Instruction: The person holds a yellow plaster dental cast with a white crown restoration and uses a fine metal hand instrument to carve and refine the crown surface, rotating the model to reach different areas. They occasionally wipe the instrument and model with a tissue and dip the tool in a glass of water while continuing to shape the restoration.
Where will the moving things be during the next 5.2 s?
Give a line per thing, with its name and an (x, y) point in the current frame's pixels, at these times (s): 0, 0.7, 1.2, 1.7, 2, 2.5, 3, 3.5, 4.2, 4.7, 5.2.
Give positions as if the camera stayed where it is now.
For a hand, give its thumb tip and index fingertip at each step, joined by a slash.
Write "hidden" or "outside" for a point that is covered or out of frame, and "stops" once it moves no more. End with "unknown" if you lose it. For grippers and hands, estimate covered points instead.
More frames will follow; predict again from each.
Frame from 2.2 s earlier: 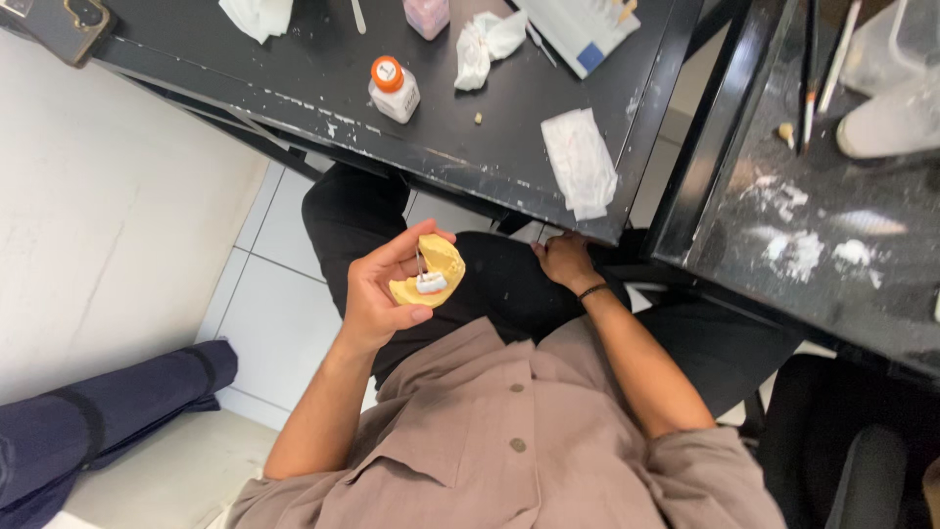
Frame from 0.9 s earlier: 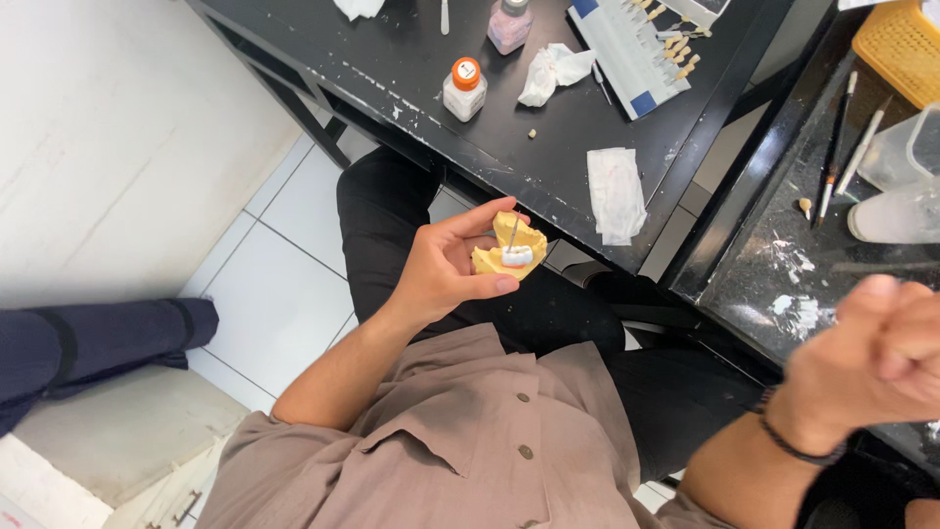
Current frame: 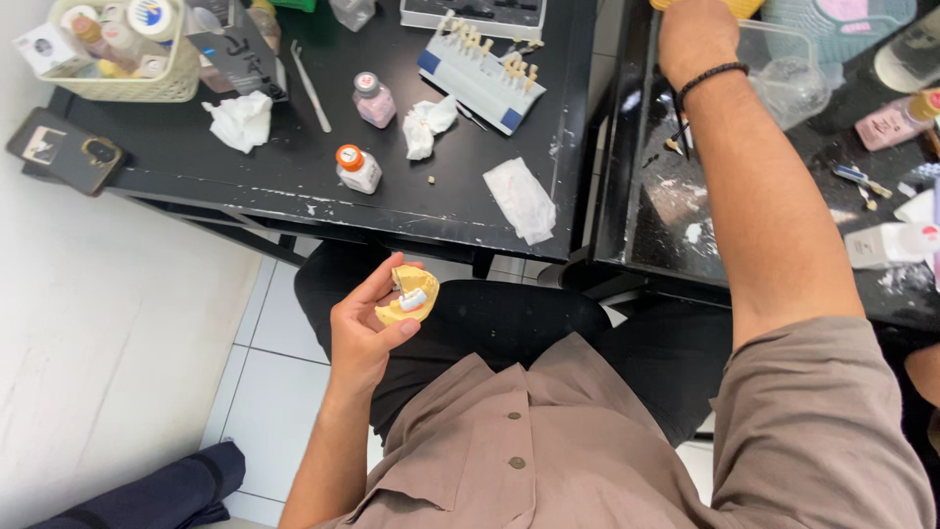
yellow plaster dental cast with white crown: (411, 297) (401, 305) (484, 264) (593, 94) (611, 89) (616, 112) stops
silver metal carving knife: hidden hidden hidden (750, 75) (706, 76) (689, 96) (697, 105) (694, 105) stops
left hand: (417, 322)/(399, 257) (406, 332)/(390, 262) (486, 296)/(480, 212) (594, 111)/(596, 64) (611, 111)/(621, 68) (615, 138)/(625, 90) (617, 141)/(624, 93) (618, 144)/(616, 86) stops

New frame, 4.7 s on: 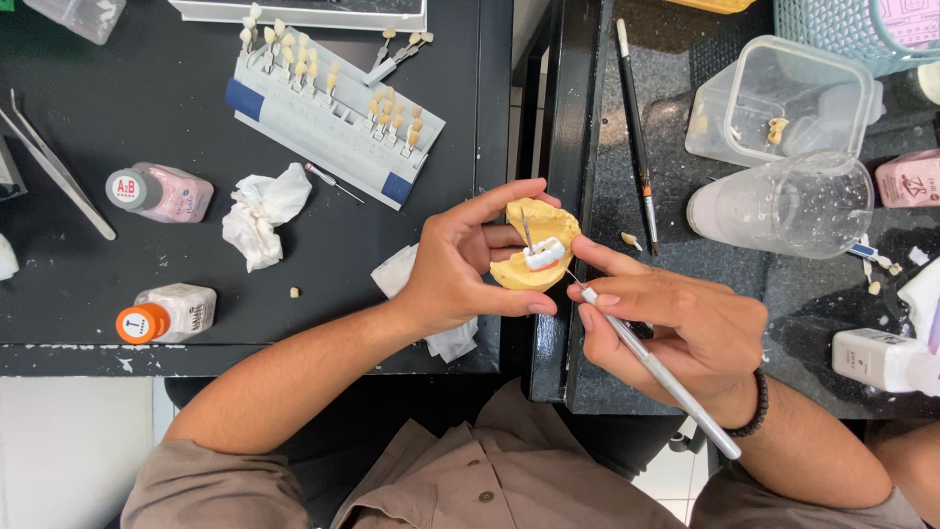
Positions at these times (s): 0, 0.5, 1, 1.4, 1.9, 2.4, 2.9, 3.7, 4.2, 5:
yellow plaster dental cast with white crown: (540, 247) (538, 240) (533, 231) (531, 233) (535, 236) (540, 227) (540, 231) (539, 240) stops
silver metal carving knife: (654, 364) (650, 355) (651, 343) (654, 351) (648, 348) (653, 349) (657, 348) (651, 357) stops
left hand: (542, 310)/(541, 180) (539, 294)/(544, 177) (530, 269)/(544, 180) (530, 274)/(545, 183) (537, 297)/(522, 154) (547, 294)/(529, 155) (543, 297)/(536, 158) (540, 300)/(548, 187) (540, 304)/(548, 192) (544, 297)/(539, 187)

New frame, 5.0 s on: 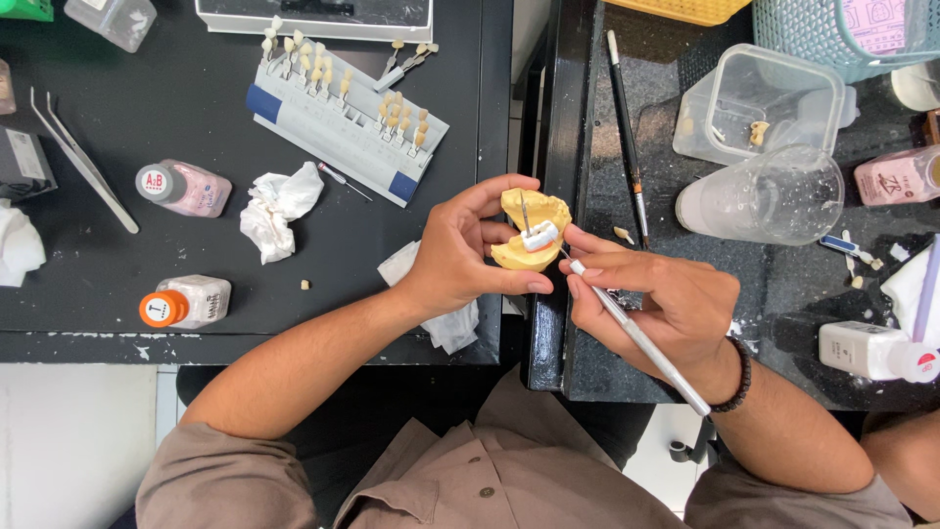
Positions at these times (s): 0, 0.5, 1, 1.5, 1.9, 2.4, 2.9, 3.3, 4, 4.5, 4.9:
silver metal carving knife: (634, 332) (635, 330) (634, 330) (632, 331) (632, 331) (631, 333) (633, 333) (630, 332) (627, 354) (630, 352) (636, 349)
left hand: (541, 283)/(536, 182) (543, 285)/(537, 182) (544, 283)/(537, 180) (543, 283)/(535, 181) (543, 284)/(538, 181) (545, 284)/(537, 181) (543, 283)/(537, 181) (544, 284)/(535, 178) (535, 277)/(532, 161) (535, 265)/(535, 165) (543, 286)/(526, 166)
right hand: (570, 276)/(586, 263) (569, 274)/(585, 261) (568, 274)/(583, 259) (569, 276)/(585, 260) (569, 273)/(585, 260) (568, 275)/(584, 261) (570, 273)/(584, 260) (568, 275)/(584, 262) (568, 298)/(585, 293) (571, 294)/(588, 292) (575, 289)/(596, 285)

